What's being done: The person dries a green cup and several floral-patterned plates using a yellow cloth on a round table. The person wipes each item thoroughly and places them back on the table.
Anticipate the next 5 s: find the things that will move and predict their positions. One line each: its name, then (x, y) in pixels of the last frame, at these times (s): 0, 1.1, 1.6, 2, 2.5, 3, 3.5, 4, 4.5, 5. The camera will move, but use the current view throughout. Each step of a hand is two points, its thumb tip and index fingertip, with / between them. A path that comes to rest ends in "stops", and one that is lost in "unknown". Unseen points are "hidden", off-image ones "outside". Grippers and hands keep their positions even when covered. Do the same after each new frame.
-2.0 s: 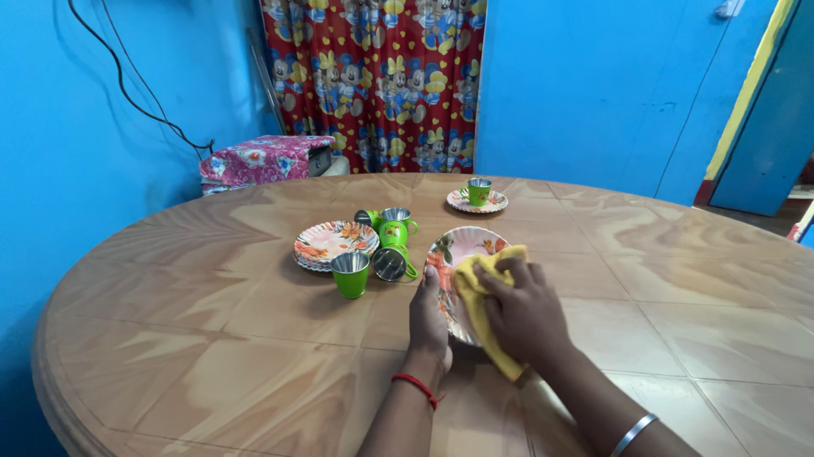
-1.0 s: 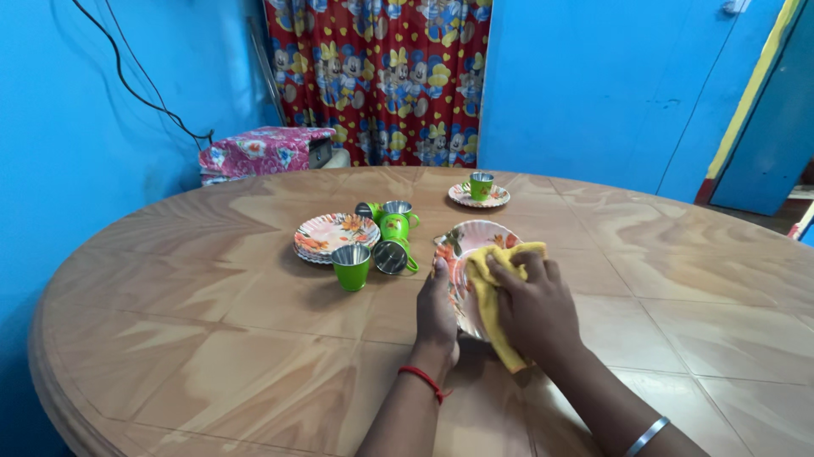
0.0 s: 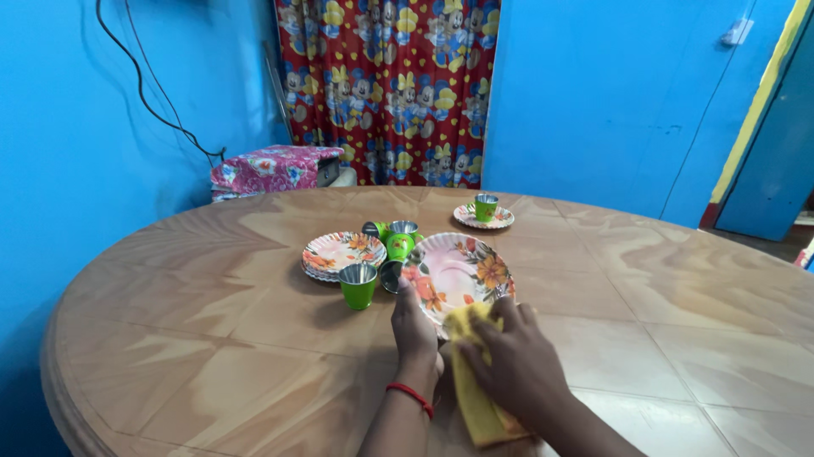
floral plate with white underside: (458, 282) (493, 303) (483, 309) (478, 311) (468, 307) (472, 299) (486, 297) (495, 301) (484, 311) (493, 320)
yellow cloth: (473, 362) (475, 328) (491, 322) (509, 314) (498, 319) (473, 332) (469, 333) (470, 327) (486, 320) (512, 302)
left hand: (401, 284)/(419, 273) (437, 286)/(456, 294) (432, 281)/(451, 294) (428, 282)/(448, 294) (416, 281)/(433, 297) (417, 285)/(438, 292) (425, 293)/(441, 284) (427, 288)/(446, 280) (438, 282)/(461, 290) (455, 280)/(471, 312)
right hand: (468, 348)/(473, 315) (482, 328)/(481, 305) (498, 322)/(498, 293) (514, 303)/(512, 276) (508, 310)/(501, 282) (485, 325)/(474, 289) (470, 322)/(465, 289) (464, 326)/(456, 298) (491, 296)/(486, 271) (516, 278)/(515, 257)

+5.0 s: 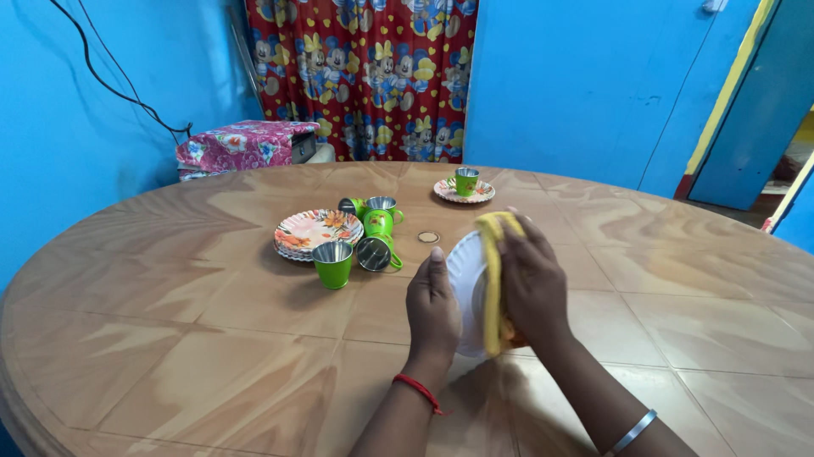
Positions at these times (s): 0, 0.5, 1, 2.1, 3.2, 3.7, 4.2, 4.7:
floral plate with white underside: (476, 292) (497, 275) (502, 294) (496, 291) (468, 283) (444, 269) (424, 263) (432, 267)
yellow cloth: (495, 273) (536, 299) (528, 278) (528, 279) (498, 282) (472, 286) (469, 307) (472, 305)
left hand: (436, 252)/(453, 285) (456, 256)/(462, 277) (458, 260)/(472, 297) (456, 256)/(465, 279) (415, 252)/(435, 272) (380, 248)/(404, 256) (361, 252)/(381, 243) (371, 254)/(393, 244)
right hand: (499, 248)/(498, 226) (539, 254)/(523, 236) (533, 237)/(531, 218) (533, 234)/(531, 223) (500, 258)/(502, 233) (477, 267)/(474, 239) (474, 279)/(466, 255) (477, 276)/(470, 253)

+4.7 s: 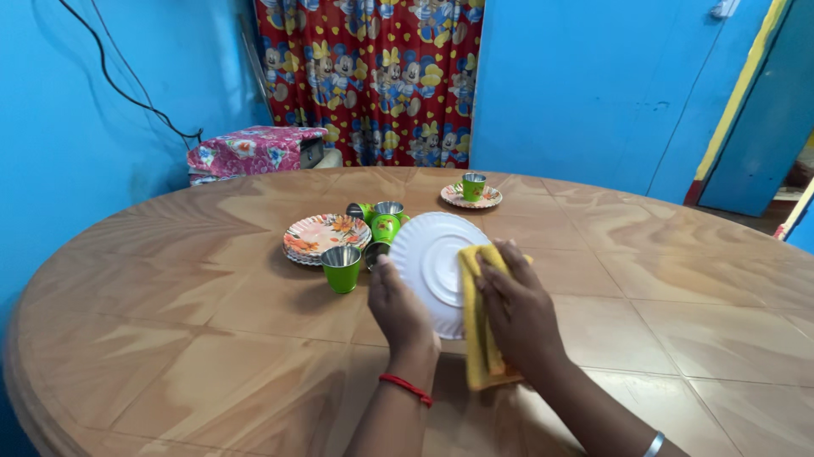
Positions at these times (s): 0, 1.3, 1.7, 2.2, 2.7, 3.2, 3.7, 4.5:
floral plate with white underside: (441, 274) (474, 287) (461, 258) (490, 302) (476, 310) (499, 271) (462, 261) (485, 294)
yellow cloth: (481, 312) (495, 278) (513, 293) (527, 301) (498, 301) (530, 305) (497, 308) (519, 290)
left hand: (381, 261)/(402, 252) (456, 256)/(463, 279) (425, 262)/(445, 276) (448, 256)/(458, 297) (468, 259)/(471, 282) (457, 262)/(458, 292) (412, 263)/(432, 279) (466, 266)/(476, 267)
right hand: (486, 283)/(479, 261) (504, 221)/(502, 219) (491, 239)/(473, 231) (522, 232)/(526, 242) (487, 249)/(488, 234) (534, 237)/(501, 229) (506, 272)/(480, 259) (520, 233)/(522, 215)

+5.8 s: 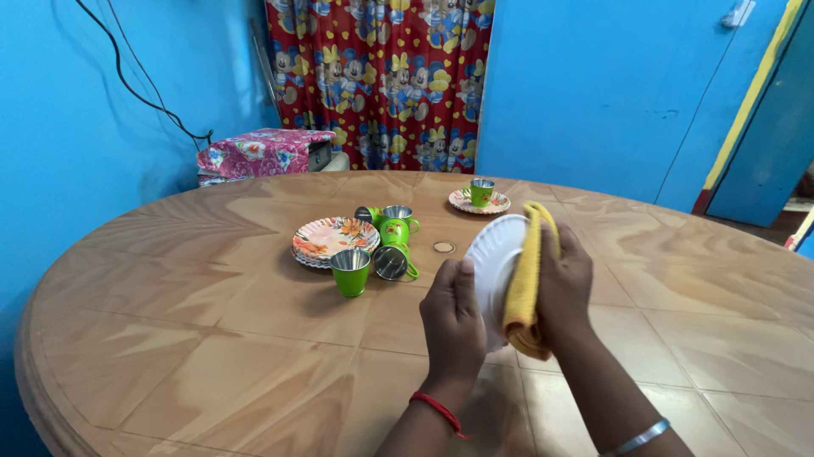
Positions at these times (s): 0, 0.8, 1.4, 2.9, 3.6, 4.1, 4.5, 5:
floral plate with white underside: (493, 277) (471, 293) (456, 281) (436, 277) (423, 273) (429, 273) (420, 267) (411, 271)
yellow cloth: (527, 279) (545, 300) (439, 278) (437, 289) (452, 291) (432, 292) (426, 293) (448, 294)
left hand: (464, 266)/(466, 293) (435, 288)/(430, 284) (402, 266)/(425, 245) (371, 267)/(386, 258) (363, 268)/(382, 261) (365, 271)/(386, 268) (355, 259)/(375, 260) (355, 264)/(375, 268)
right hand: (545, 228)/(529, 227) (539, 239)/(541, 249) (441, 319)/(433, 278) (439, 307)/(439, 292) (464, 307)/(436, 297) (434, 323)/(413, 295) (427, 319)/(406, 300) (445, 306)/(429, 283)

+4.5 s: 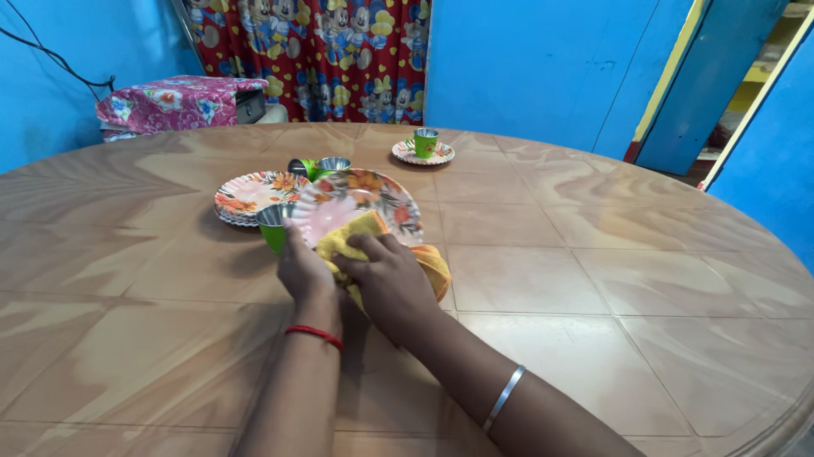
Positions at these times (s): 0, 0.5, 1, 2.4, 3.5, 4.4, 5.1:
floral plate with white underside: (356, 225) (346, 229) (383, 246) (405, 259) (383, 253) (406, 237) (414, 243)
yellow cloth: (359, 250) (382, 251) (410, 229) (416, 227) (398, 247) (386, 251) (390, 247)
left hand: (283, 219)/(308, 219) (283, 224)/(308, 228) (324, 220)/(344, 215) (353, 224)/(378, 232) (327, 238)/(352, 236) (333, 230)/(359, 225) (344, 240)/(368, 235)
right hand: (360, 277)/(338, 259) (380, 263)/(363, 240) (407, 236)/(397, 210) (414, 231)/(402, 213) (398, 252)/(387, 234) (377, 271)/(369, 255) (382, 261)/(370, 242)

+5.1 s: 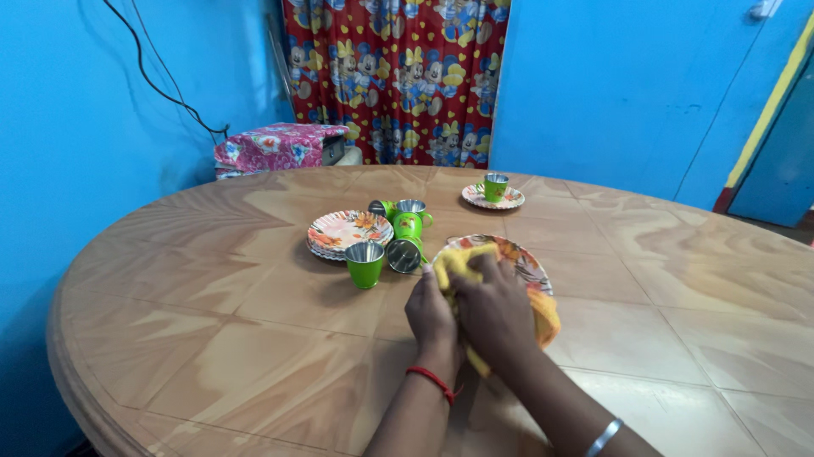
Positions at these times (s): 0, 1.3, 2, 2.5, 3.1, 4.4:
floral plate with white underside: (491, 279) (425, 261) (432, 254) (440, 248) (440, 237) (484, 257)
yellow cloth: (471, 282) (463, 296) (481, 272) (486, 270) (467, 276) (462, 259)
left hand: (424, 271)/(446, 268) (387, 268)/(397, 258) (404, 262)/(410, 251) (410, 259)/(414, 246) (408, 256)/(420, 248) (420, 253)/(446, 248)
right hand: (462, 295)/(452, 276) (464, 311)/(452, 294) (492, 297)/(477, 276) (500, 291)/(483, 274) (471, 298)/(465, 274) (464, 287)/(459, 256)

